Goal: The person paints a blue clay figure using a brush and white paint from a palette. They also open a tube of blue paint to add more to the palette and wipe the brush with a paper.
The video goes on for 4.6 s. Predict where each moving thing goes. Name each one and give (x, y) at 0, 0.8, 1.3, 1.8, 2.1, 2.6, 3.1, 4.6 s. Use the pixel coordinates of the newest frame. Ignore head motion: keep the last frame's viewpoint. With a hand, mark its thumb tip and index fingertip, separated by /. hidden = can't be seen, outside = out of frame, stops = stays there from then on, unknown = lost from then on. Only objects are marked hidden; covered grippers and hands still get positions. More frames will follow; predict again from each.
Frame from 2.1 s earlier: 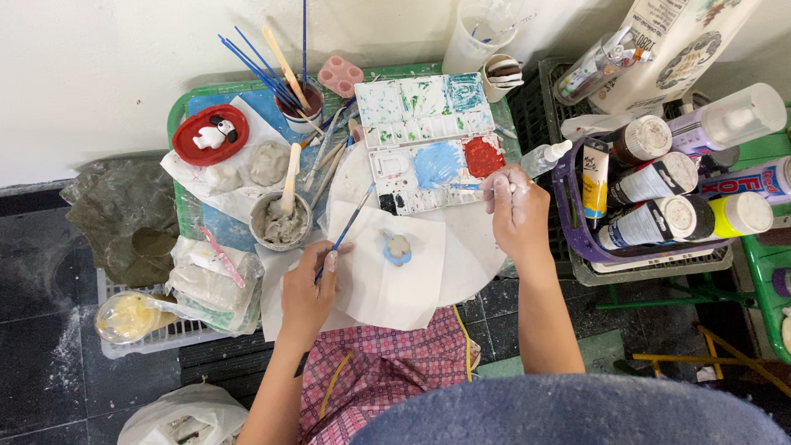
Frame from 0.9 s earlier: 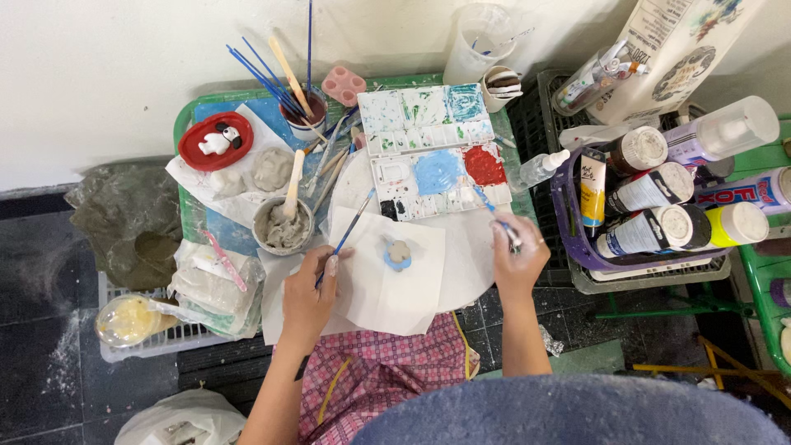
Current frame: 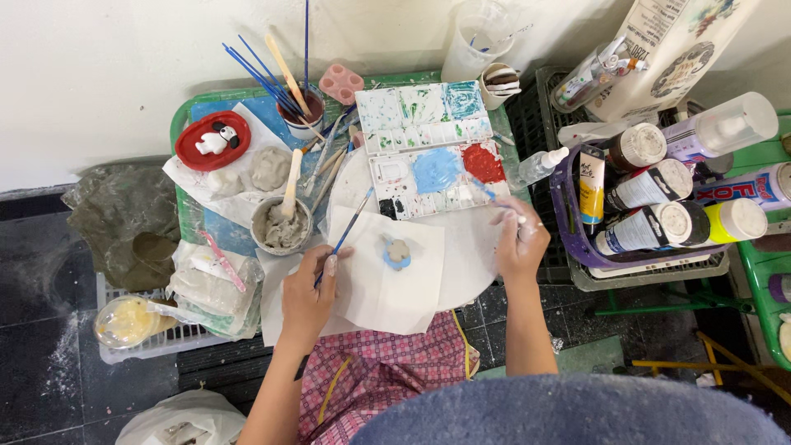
thin dark blue paintbrush: (344, 235) (345, 234) (346, 231) (331, 249) (418, 276) (427, 253) (428, 256) (434, 248)
light blue and white brush: (496, 199) (484, 206) (492, 206) (509, 194) (509, 199) (500, 220) (480, 222) (461, 224)
blue paint tube: (634, 230) (634, 230) (634, 230) (634, 230) (634, 230) (634, 230) (634, 230) (681, 272)
left hand: (332, 260)/(332, 252) (334, 257)/(334, 251) (333, 255)/(332, 247) (315, 278)/(315, 268) (401, 302)/(395, 292) (419, 273)/(414, 267) (432, 275)/(417, 264) (617, 263)/(628, 228)
right hand: (510, 211)/(501, 201) (504, 214)/(491, 206) (509, 214)/(499, 202) (531, 216)/(523, 199) (530, 226)/(523, 208) (516, 242)/(509, 223) (482, 241)/(480, 222) (685, 275)/(692, 274)

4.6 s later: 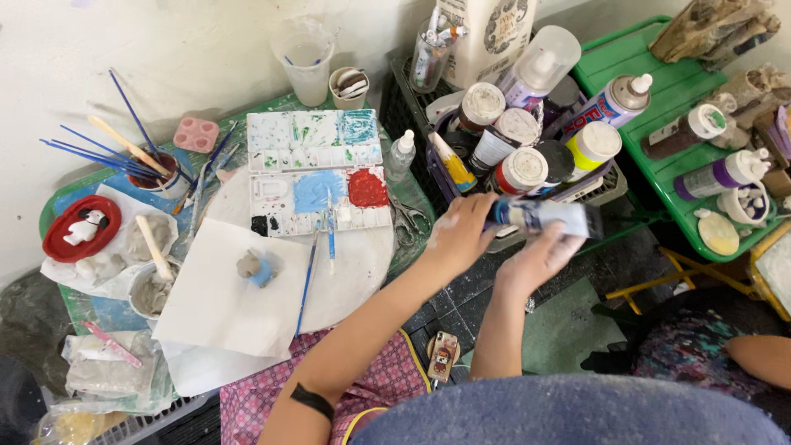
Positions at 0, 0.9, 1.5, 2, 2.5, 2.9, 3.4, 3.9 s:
blue paint tube: (546, 218) (371, 259) (374, 266) (371, 267) (360, 250) (376, 183) (336, 142) (333, 144)
black tube cap: (487, 213) (341, 305) (342, 310) (331, 310) (313, 297) (306, 303) stops
left hand: (495, 227)/(491, 191) (348, 318)/(335, 300) (330, 304)/(351, 302) (323, 291)/(331, 336) (327, 305)/(317, 292) (289, 292)/(318, 313) (293, 295)/(319, 315) (294, 296)/(317, 315)
right hand: (554, 218)/(565, 213) (379, 268)/(368, 245) (377, 276)/(364, 244) (395, 267)/(366, 236) (378, 248)/(359, 228) (380, 180)/(367, 170) (326, 148)/(328, 141) (320, 150)/(324, 141)

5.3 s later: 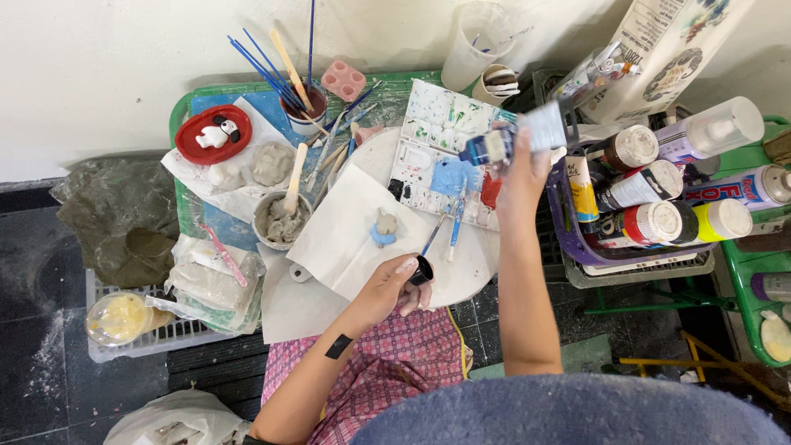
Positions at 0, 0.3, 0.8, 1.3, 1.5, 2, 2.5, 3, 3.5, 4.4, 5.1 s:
blue paint tube: (517, 137) (512, 216) (514, 259) (514, 259) (510, 264) (511, 262) (510, 266) (505, 264) (507, 263) (648, 258) (639, 239)
black tube cap: (420, 269) (432, 263) (447, 263) (454, 264) (452, 270) (453, 273) (461, 273) (451, 273) (468, 278) hidden hidden
left hand: (412, 262)/(426, 280) (434, 273)/(439, 256) (455, 283)/(453, 252) (461, 284)/(457, 247) (462, 287)/(455, 257) (463, 286)/(453, 256) (460, 286)/(459, 258) (454, 285)/(454, 258) (467, 294)/(472, 264) (570, 290)/(579, 245) (561, 278)/(583, 245)
right hand: (523, 132)/(514, 128) (538, 201)/(517, 199) (524, 252)/(524, 229) (510, 253)/(502, 240) (516, 260)/(501, 247) (507, 256)/(500, 243) (516, 258)/(505, 243) (508, 255)/(498, 243) (512, 253)/(501, 242) (637, 241)/(661, 236) (595, 259)/(613, 262)

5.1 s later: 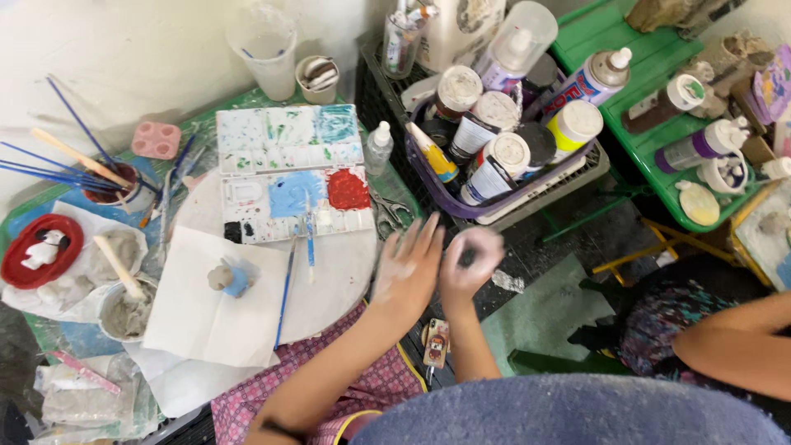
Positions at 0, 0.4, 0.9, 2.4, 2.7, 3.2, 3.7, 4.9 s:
thin dark blue paintbrush: (285, 293) (285, 293) (291, 308) (291, 300) stops
light blue and white brush: (310, 242) (310, 242) (353, 209) (356, 203) (354, 200) (359, 199) (364, 195) (357, 191)
left hand: (435, 263)/(438, 225) (286, 340)/(281, 309) (295, 332)/(280, 314) (280, 328)/(275, 315) stops
right hand: (456, 234)/(467, 233) (331, 279)/(303, 270) (342, 214)/(338, 208) (355, 199)/(346, 199) (350, 198)/(341, 198) (357, 197)/(347, 198) (364, 192)/(353, 195) (352, 193)/(340, 191)

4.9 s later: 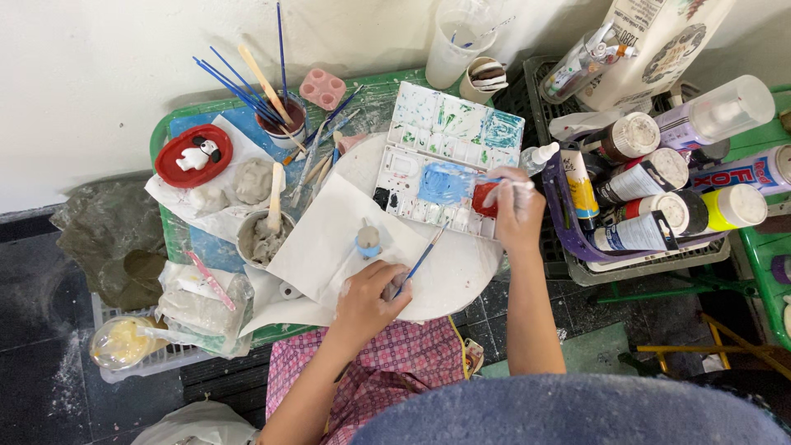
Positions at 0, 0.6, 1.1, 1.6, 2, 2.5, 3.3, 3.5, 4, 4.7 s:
light blue and white brush: (498, 182) (502, 186) (504, 189) (496, 192) (511, 191) (499, 198) (508, 206) (501, 213) (499, 218) (488, 208)
right hand: (505, 182)/(492, 176) (516, 184)/(502, 182) (519, 185)/(501, 187) (508, 187)/(492, 186) (525, 184)/(508, 184) (514, 197)/(501, 194) (519, 216)/(507, 203) (511, 220)/(496, 207) (509, 223)/(493, 216) (502, 204)/(486, 203)

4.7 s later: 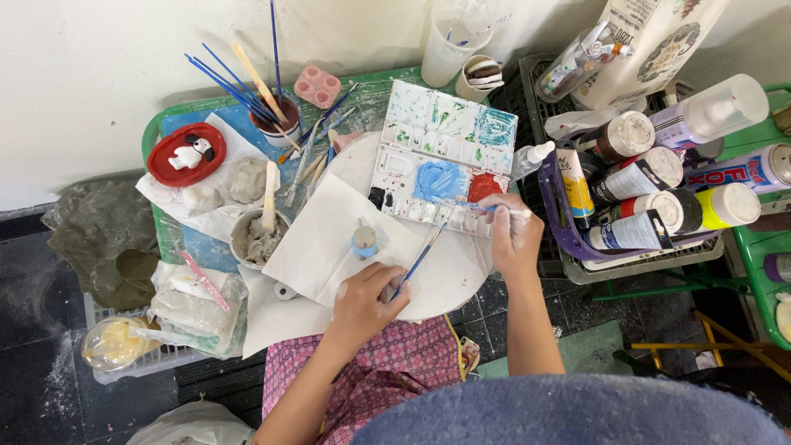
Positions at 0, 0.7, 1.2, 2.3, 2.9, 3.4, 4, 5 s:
light blue and white brush: (487, 208) (517, 190) (488, 227) (498, 203) (489, 189) (495, 187) (492, 193) (509, 198)
right hand: (500, 204)/(484, 203) (521, 189)/(515, 180) (484, 226)/(482, 216) (503, 193)/(490, 198) (497, 184)/(486, 183) (502, 178)/(488, 183) (496, 185)/(485, 183) (512, 195)/(507, 189)

